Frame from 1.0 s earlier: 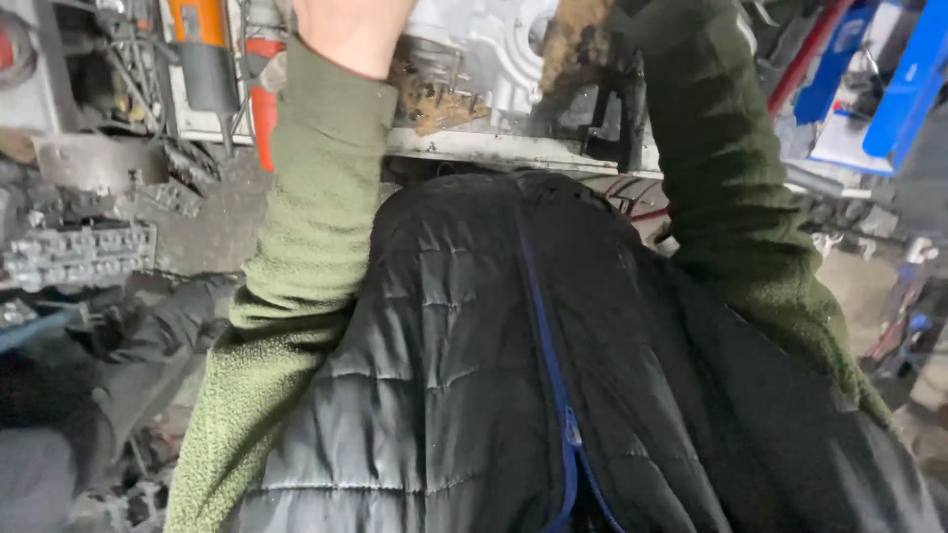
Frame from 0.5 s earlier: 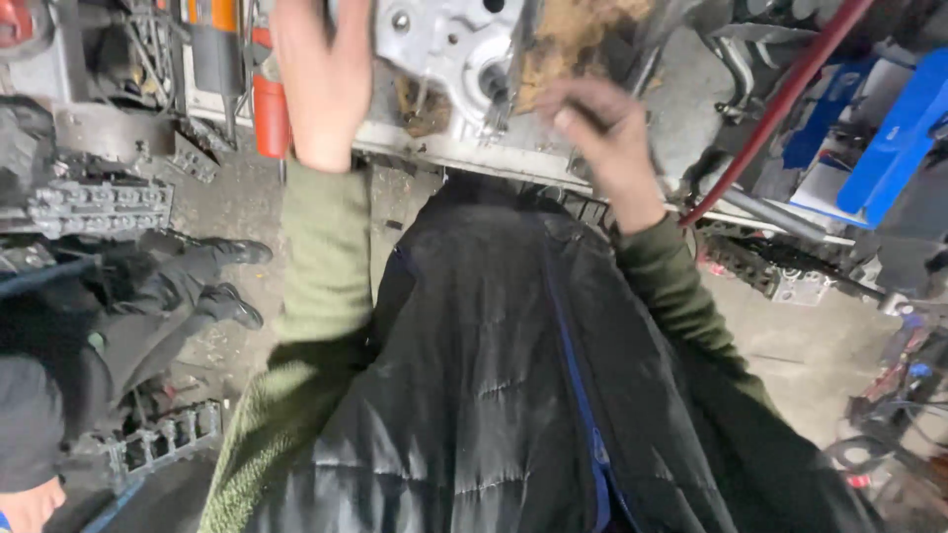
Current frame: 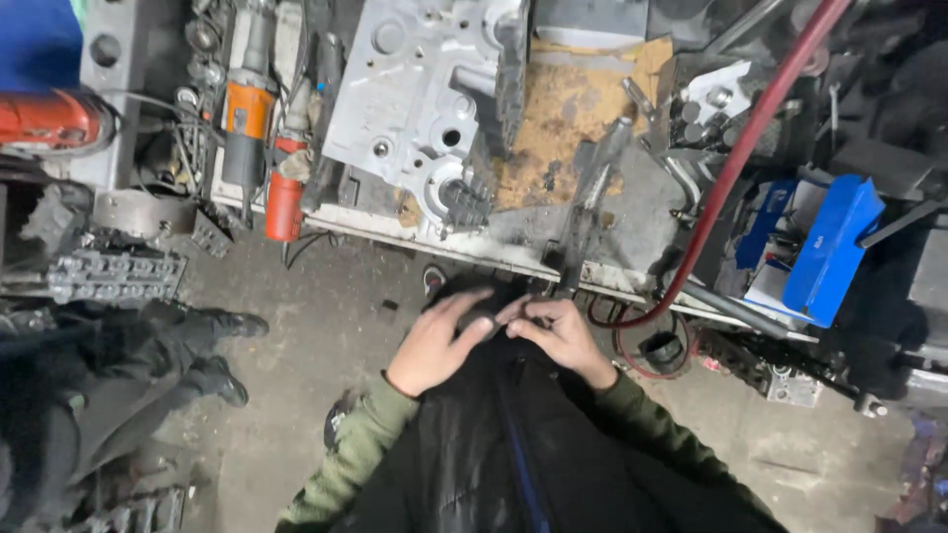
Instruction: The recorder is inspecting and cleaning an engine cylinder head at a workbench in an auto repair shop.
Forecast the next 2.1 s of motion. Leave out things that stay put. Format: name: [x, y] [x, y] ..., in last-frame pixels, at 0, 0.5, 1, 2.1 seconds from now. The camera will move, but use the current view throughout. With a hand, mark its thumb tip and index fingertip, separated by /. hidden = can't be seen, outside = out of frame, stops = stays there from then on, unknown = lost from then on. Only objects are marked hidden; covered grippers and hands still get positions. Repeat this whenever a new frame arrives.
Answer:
left hand: [484, 318]/[482, 286] [382, 345]/[377, 342] [273, 455]/[348, 421] [232, 467]/[231, 419]
right hand: [514, 326]/[514, 332] [424, 350]/[418, 332] [394, 346]/[386, 329] [328, 469]/[339, 411]

